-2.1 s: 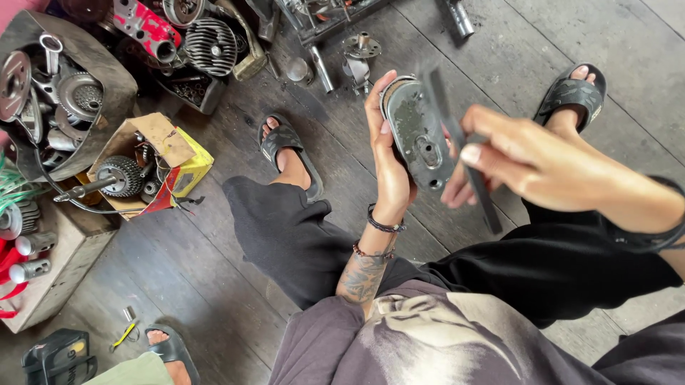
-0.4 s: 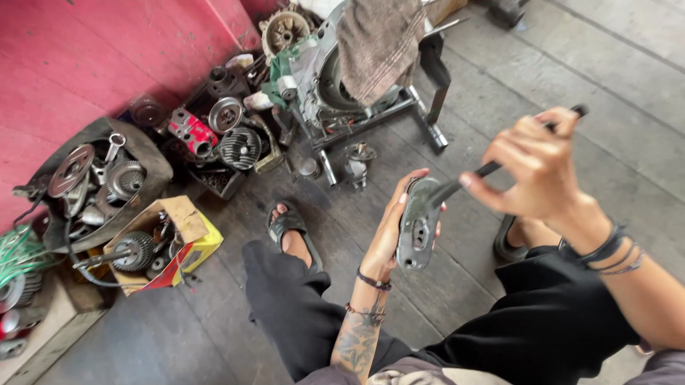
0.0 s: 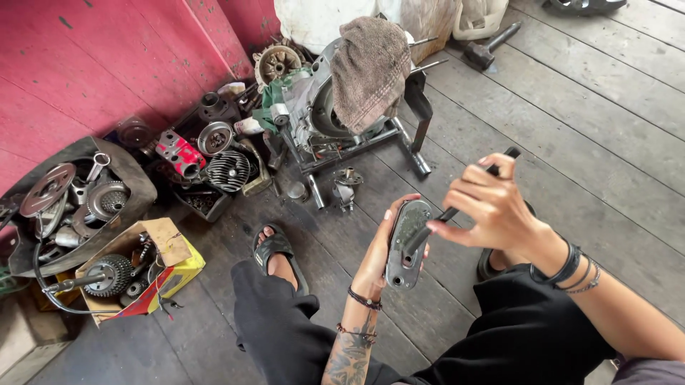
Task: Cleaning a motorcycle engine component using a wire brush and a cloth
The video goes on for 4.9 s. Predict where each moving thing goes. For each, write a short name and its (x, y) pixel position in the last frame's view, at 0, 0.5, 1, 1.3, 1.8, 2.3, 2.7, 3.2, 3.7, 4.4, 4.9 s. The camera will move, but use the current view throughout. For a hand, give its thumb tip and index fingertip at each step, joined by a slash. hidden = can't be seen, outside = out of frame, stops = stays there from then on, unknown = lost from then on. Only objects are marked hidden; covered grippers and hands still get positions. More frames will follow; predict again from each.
black-handled wire brush: (456, 205) (455, 212) (473, 196) (468, 204) (468, 198) (453, 221) (470, 194) (459, 214) (461, 212) (456, 219) (471, 202)
right hand: (427, 218)/(449, 210) (422, 229)/(456, 217) (442, 212)/(474, 205) (437, 222)/(469, 212) (437, 217)/(465, 206) (419, 241)/(448, 226) (437, 209)/(467, 197) (424, 235)/(457, 222) (425, 232)/(461, 222) (421, 233)/(453, 223) (435, 221)/(467, 207)

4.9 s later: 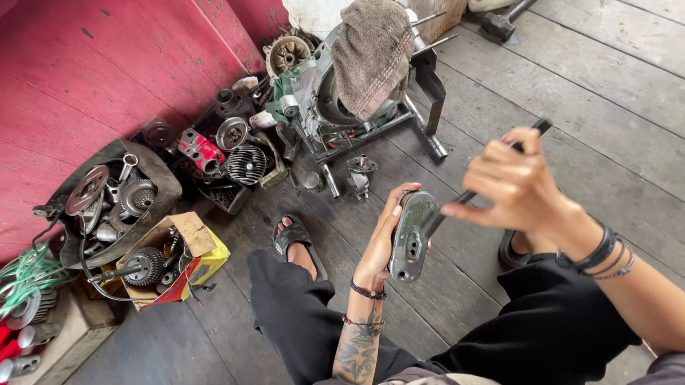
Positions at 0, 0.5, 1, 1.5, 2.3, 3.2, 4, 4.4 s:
black-handled wire brush: (479, 186) (480, 183) (468, 202) (476, 188) (483, 175) (487, 177) (475, 181) (468, 175)
right hand: (442, 207)/(476, 191) (441, 205)/(474, 189) (430, 224)/(462, 209) (437, 210)/(474, 195) (444, 191)/(485, 179) (449, 193)/(489, 181) (440, 201)/(474, 186) (438, 188)/(478, 174)

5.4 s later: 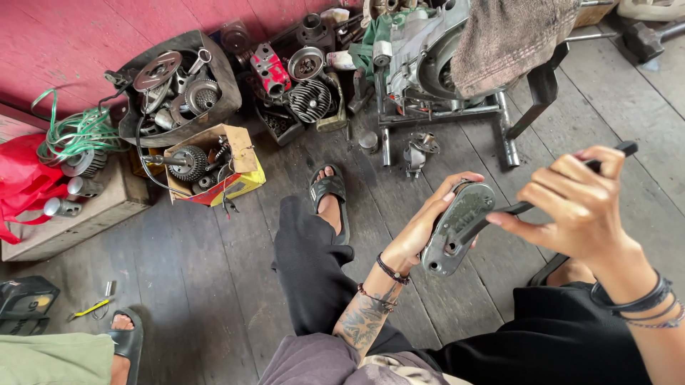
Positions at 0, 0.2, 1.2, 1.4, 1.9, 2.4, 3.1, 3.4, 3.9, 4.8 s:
oval metal air filter: (457, 228) (461, 230) (481, 239) (477, 236) (480, 236) (481, 236) (480, 235) (482, 233) (470, 222) (468, 217)
black-handled wire brush: (537, 200) (555, 200) (577, 236) (559, 248) (557, 246) (558, 243) (558, 251) (561, 240) (555, 232) (541, 237)
left hand: (455, 193)/(481, 181) (459, 196)/(482, 182) (478, 210)/(501, 198) (473, 208)/(495, 195) (471, 208)/(493, 193) (471, 208)/(493, 193) (469, 208)/(492, 192) (469, 208)/(492, 190) (445, 209)/(463, 184) (441, 210)/(453, 182)
right hand: (484, 211)/(530, 203) (507, 202)/(556, 202) (545, 239)/(606, 236) (526, 248)/(593, 261) (522, 247)/(588, 252) (523, 245)/(587, 249) (522, 250)/(583, 251) (527, 242)/(584, 239) (528, 231)/(589, 247) (509, 235)/(569, 244)

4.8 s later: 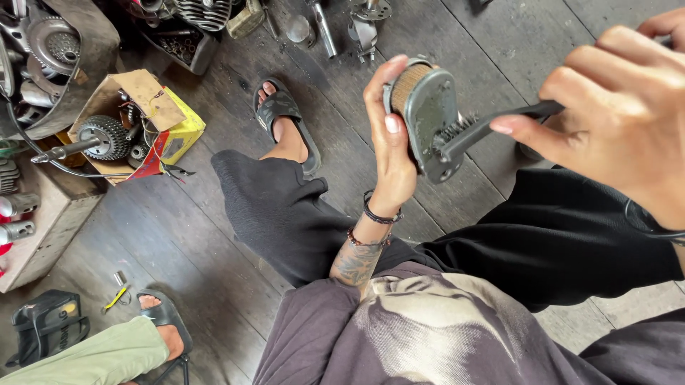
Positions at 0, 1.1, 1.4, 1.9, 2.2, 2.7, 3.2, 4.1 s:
oval metal air filter: (428, 120) (398, 115) (400, 114) (400, 113) (398, 112) (403, 112) (408, 116) (423, 124)
black-handled wire brush: (530, 111) (460, 165) (464, 169) (469, 172) (470, 166) (472, 163) (477, 159) (479, 144)
left hand: (390, 124)/(400, 71) (331, 123)/(373, 80) (333, 116)/(377, 73) (336, 117)/(381, 74) (333, 113)/(377, 72) (338, 115)/(383, 73) (343, 119)/(391, 77) (369, 120)/(411, 79)
right hand: (487, 123)/(567, 109) (462, 171)/(473, 179) (464, 174)/(479, 188) (467, 178)/(484, 190) (469, 170)/(493, 189) (470, 169)/(489, 188) (478, 163)/(495, 181) (481, 148)/(494, 171)

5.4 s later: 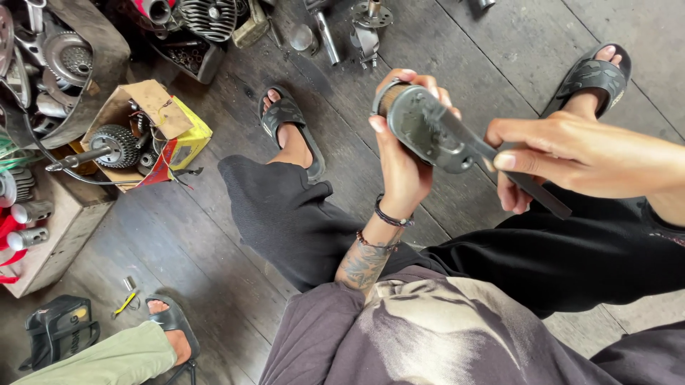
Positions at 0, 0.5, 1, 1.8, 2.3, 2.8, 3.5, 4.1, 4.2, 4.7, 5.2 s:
oval metal air filter: (424, 126) (423, 127) (435, 131) (440, 130) (444, 132) (436, 129) (447, 136) (448, 138) (448, 136) (450, 142) (449, 142)
black-handled wire brush: (490, 154) (495, 158) (497, 149) (505, 145) (503, 147) (501, 148) (562, 69) (542, 110) (547, 97) stops
left hand: (374, 121)/(417, 82) (370, 119)/(409, 84) (381, 123)/(422, 84) (392, 119)/(426, 84) (393, 117)/(433, 84) (383, 116)/(425, 84) (411, 102)/(440, 58) (413, 100)/(448, 69) (412, 99)/(447, 69) (418, 101)/(454, 73) (417, 101)/(453, 73)
right hand: (497, 162)/(514, 180) (500, 165)/(516, 181) (505, 155)/(518, 177) (509, 149)/(524, 170) (508, 152)/(522, 171) (504, 153)/(521, 174) (550, 64)/(593, 53) (529, 113)/(582, 102) (534, 97)/(586, 86) (543, 98)/(590, 77) (539, 106)/(584, 82)

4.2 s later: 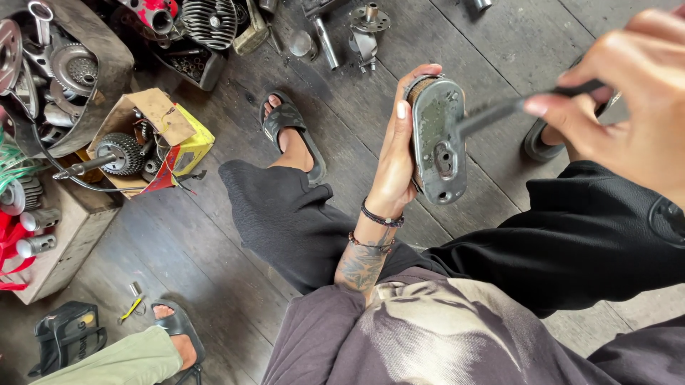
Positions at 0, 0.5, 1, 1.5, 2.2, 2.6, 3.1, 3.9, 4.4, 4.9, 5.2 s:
oval metal air filter: (438, 139) (440, 145) (439, 144) (440, 143) (448, 148) stops
black-handled wire brush: (535, 98) (540, 95) (538, 97) (535, 110) (546, 98) (561, 78) (558, 90) (547, 111) (534, 125) (529, 135) (530, 133)
left hand: (401, 104)/(436, 74) (407, 105)/(443, 77) (406, 105)/(441, 78) (409, 106)/(445, 78) (416, 108)/(454, 82) (419, 112)/(455, 82) (419, 111)/(454, 85) (417, 109)/(452, 83) stops
right hand: (522, 99)/(573, 87) (531, 100)/(576, 78) (527, 107)/(571, 84) (524, 113)/(574, 96) (529, 99)/(583, 85) (564, 80)/(609, 60) (541, 75)/(596, 77) (543, 130)/(581, 96) (529, 137)/(571, 108) (520, 145)/(566, 120) (517, 140)/(572, 127)

